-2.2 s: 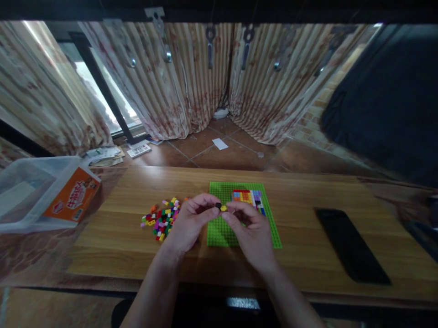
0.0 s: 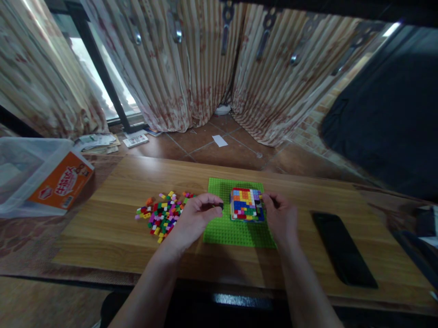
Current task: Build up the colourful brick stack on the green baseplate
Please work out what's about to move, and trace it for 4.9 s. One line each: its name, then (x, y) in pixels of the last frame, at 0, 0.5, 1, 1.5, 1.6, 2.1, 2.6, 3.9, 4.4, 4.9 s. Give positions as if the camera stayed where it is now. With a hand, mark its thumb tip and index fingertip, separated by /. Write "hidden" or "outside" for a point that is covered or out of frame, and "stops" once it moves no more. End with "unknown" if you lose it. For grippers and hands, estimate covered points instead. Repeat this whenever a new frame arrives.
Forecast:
small black brick: (221, 207) (221, 206) (221, 207) (222, 208) (223, 208) (228, 208) (237, 211) (260, 198) stops
left hand: (225, 211)/(223, 206) (225, 211)/(223, 206) (224, 212)/(223, 206) (226, 213)/(224, 208) (226, 214)/(225, 209) (230, 211)/(231, 207) (240, 213)/(239, 205) (239, 212)/(237, 208) stops
right hand: (263, 193)/(260, 197) (261, 191)/(260, 198) (261, 192)/(260, 197) (260, 191)/(260, 196) (259, 191)/(260, 196) (271, 190)/(269, 194) (235, 217)/(232, 209) (258, 201)/(258, 197) stops

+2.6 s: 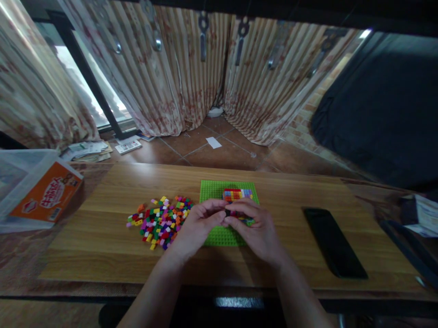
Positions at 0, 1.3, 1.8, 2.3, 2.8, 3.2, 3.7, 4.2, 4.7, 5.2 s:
small black brick: (227, 212) (251, 198) (251, 199) (252, 199) (254, 197) (250, 200) stops
small dark purple brick: hidden hidden hidden hidden hidden hidden hidden hidden (183, 240) (195, 229)
left hand: (231, 214)/(230, 207) (230, 213)/(229, 209) (228, 214)/(228, 210) (227, 215)/(229, 211) (226, 215)/(227, 211) (227, 215)/(228, 211) (227, 216)/(227, 211) (176, 190)/(177, 189) (169, 192)/(170, 191) (181, 194)/(180, 192)
right hand: (226, 219)/(223, 210) (250, 201)/(250, 197) (251, 202)/(250, 198) (251, 202)/(251, 200) (257, 193)/(251, 198) (250, 194)/(247, 197) (262, 188)/(255, 196) (220, 219)/(216, 217) (185, 243)/(183, 239) (198, 232)/(191, 233)

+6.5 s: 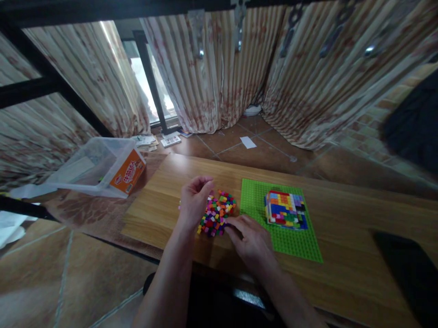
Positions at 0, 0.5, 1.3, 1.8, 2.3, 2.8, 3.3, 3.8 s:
small white brick: hidden hidden hidden (226, 218) (236, 208) (233, 204) (235, 208) (243, 211)
left hand: (216, 183)/(214, 181) (213, 185)/(213, 183) (219, 188)/(219, 185) (220, 189)/(221, 187) (239, 206)/(239, 212) (236, 201)/(235, 206) (237, 208)/(238, 208) (240, 211)/(240, 212)
right hand: (227, 227)/(223, 224) (236, 216)/(231, 215) (229, 219)/(225, 215) (231, 220)/(231, 224) (239, 210)/(235, 210) (234, 211)/(230, 212) (234, 212)/(232, 208) (244, 212)/(242, 205)

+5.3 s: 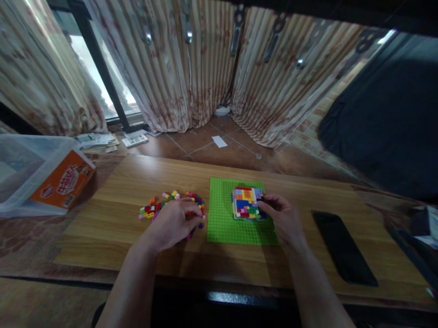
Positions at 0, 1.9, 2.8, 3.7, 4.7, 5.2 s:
small white brick: hidden hidden hidden (270, 198) (257, 200) (257, 199)
left hand: (202, 218)/(203, 224) (187, 210)/(193, 209) (188, 207)/(193, 210) (236, 209)/(235, 207) (239, 215)/(236, 200) (238, 217)/(237, 202)

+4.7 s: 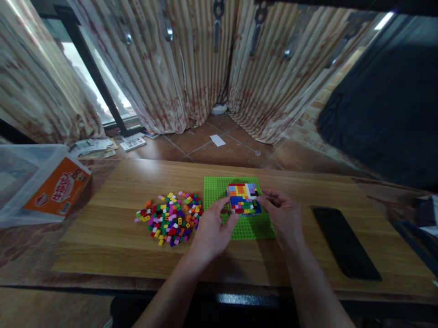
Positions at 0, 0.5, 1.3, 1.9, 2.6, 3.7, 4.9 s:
small white brick: hidden hidden hidden hidden hidden (244, 207) (259, 196)
small purple brick: hidden hidden hidden hidden hidden (239, 212) (229, 206)
left hand: (236, 215)/(233, 199) (235, 216)/(234, 201) (215, 207)/(218, 199) (173, 227)/(182, 228) (189, 211)/(190, 214) (243, 216)/(240, 215) (231, 209)/(230, 210)
right hand: (256, 196)/(261, 193) (255, 194)/(258, 193) (260, 191)/(258, 195) (250, 199)/(254, 190) (260, 193)/(258, 191) (247, 209)/(244, 209) (262, 193)/(254, 195)

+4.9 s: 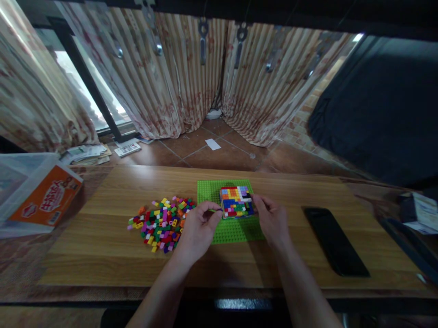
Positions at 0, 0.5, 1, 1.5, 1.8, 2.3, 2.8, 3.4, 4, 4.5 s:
small purple brick: (222, 210) (224, 212) (222, 210) (225, 209) (237, 204) (245, 203) (247, 204) (252, 205) hidden hidden
left hand: (224, 213)/(223, 214) (225, 215)/(226, 216) (225, 213)/(225, 213) (228, 212)/(229, 210) (226, 209)/(223, 203) (229, 215)/(224, 195) (228, 215)/(228, 196) (227, 216)/(231, 197) (178, 194)/(176, 188) (179, 199)/(181, 193)
right hand: (254, 196)/(247, 198) (248, 193)/(245, 195) (259, 190)/(251, 194) (228, 213)/(224, 209) (241, 206)/(237, 204) (249, 204)/(245, 203) (248, 203)/(250, 199) (257, 201)/(259, 197) (204, 230)/(197, 230) (196, 224)/(192, 224)

